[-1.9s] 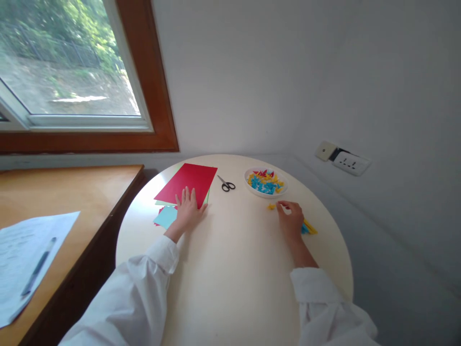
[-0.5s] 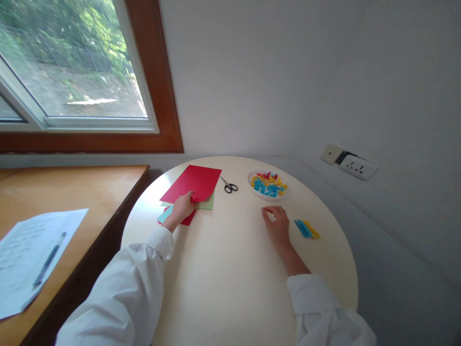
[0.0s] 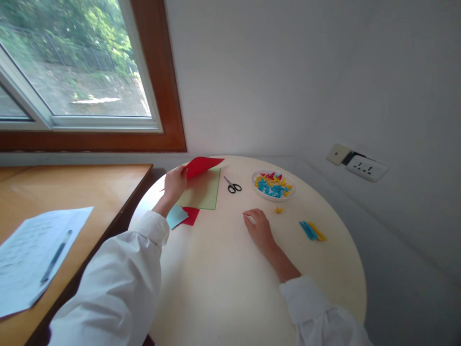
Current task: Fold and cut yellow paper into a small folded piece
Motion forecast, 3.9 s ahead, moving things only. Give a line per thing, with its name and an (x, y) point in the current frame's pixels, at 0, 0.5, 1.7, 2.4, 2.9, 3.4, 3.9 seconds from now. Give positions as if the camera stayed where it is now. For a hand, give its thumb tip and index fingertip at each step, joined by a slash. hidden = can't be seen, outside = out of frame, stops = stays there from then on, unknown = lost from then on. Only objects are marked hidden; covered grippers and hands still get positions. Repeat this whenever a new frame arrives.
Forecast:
large red paper sheet: (200, 167) (181, 167) (168, 173) (165, 175) (174, 175) (178, 175) (178, 175)
left hand: (185, 170)/(188, 170) (164, 158)/(168, 160) (142, 165)/(147, 167) (143, 184)/(147, 185) (158, 181)/(158, 175) stops
right hand: (246, 216)/(242, 216) (225, 214)/(221, 206) unknown

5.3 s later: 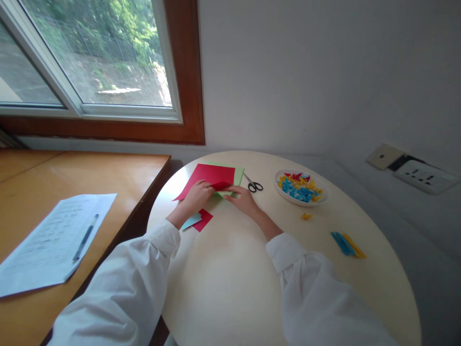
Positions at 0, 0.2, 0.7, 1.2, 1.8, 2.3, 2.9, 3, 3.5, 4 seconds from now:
large red paper sheet: (207, 179) (205, 178) (209, 177) (210, 177) (208, 179) (215, 174) (211, 180) stops
pale yellow-green paper sheet: (223, 194) (223, 191) (225, 187) (225, 186) (226, 188) (236, 181) (285, 183) (292, 190) (295, 221) (279, 273)
left hand: (211, 192)/(215, 195) (212, 190)/(213, 194) (216, 189)/(213, 193) (216, 187)/(213, 191) (218, 192)/(218, 194) (216, 190)/(216, 185) (223, 201)/(222, 194) (223, 203)/(224, 197) (228, 218)/(235, 205) (229, 270)/(257, 258)
right hand: (225, 195)/(224, 190) (230, 192)/(231, 185) (235, 185)/(232, 193) (233, 180)/(235, 191) (230, 190)/(227, 187) (249, 186)/(242, 180) (311, 199)/(304, 188) (324, 209)/(317, 197) (338, 246)/(325, 227) (325, 292)/(306, 270)

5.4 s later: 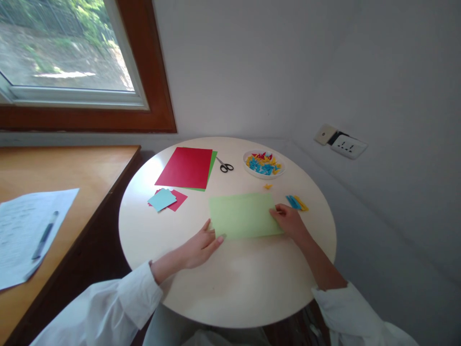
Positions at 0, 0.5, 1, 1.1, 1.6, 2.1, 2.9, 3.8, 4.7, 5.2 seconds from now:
pale yellow-green paper sheet: (245, 216) (243, 215) (241, 212) (240, 215) (241, 217) (240, 216) (240, 219) (241, 225) (240, 226) (243, 232)
right hand: (270, 210)/(272, 214) (266, 205)/(267, 208) (263, 206)/(264, 209) (262, 207)/(263, 211) (262, 206)/(263, 210) (262, 205)/(264, 210) (263, 207)/(260, 204) (256, 208)/(253, 205) stops

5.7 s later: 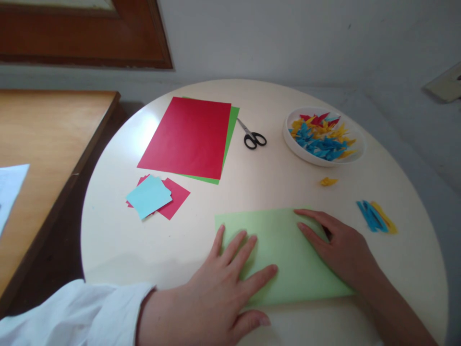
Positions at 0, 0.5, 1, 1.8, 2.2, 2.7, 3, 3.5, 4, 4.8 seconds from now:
right hand: (302, 222)/(296, 213) (310, 222)/(306, 223) (311, 223)/(306, 225) (310, 222)/(304, 223) stops

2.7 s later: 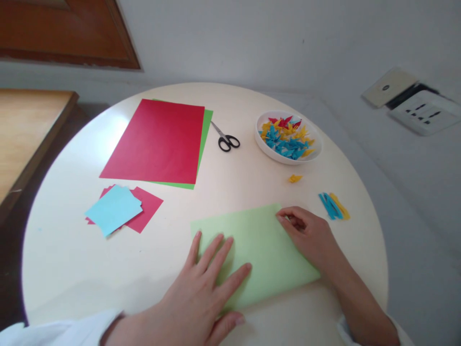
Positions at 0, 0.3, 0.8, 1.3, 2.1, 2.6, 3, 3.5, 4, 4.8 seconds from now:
right hand: (281, 218)/(277, 219) (280, 218)/(278, 219) (280, 218)/(278, 218) (280, 217)/(278, 217) (280, 217)/(278, 217) (281, 217)/(278, 216) (280, 216)/(278, 216) (280, 216)/(270, 211) (264, 231)/(269, 221) (255, 251)/(266, 225)

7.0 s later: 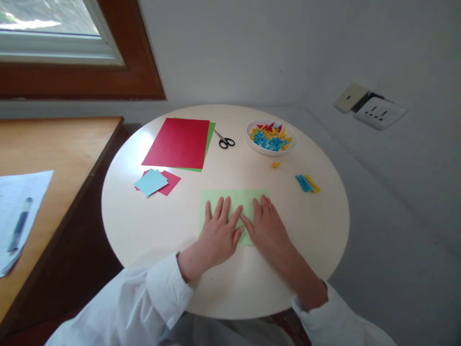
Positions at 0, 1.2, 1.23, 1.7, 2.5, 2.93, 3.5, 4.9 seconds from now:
pale yellow-green paper sheet: (235, 215) (242, 217) (242, 218) (238, 215) (237, 204) (252, 211) (252, 218) (252, 220)
left hand: (242, 228)/(242, 208) (251, 252)/(244, 210) (252, 253)/(245, 210) (244, 238)/(240, 212) (236, 212)/(239, 212) (229, 196)/(229, 193) (217, 179)/(218, 173) (212, 184)/(212, 177)
right hand: (244, 217)/(254, 201) (293, 224)/(271, 212) (288, 222)/(268, 210) (237, 217)/(236, 199) (296, 197)/(280, 184) (304, 177)/(292, 177) (307, 164)/(295, 181) (330, 154)/(307, 172)

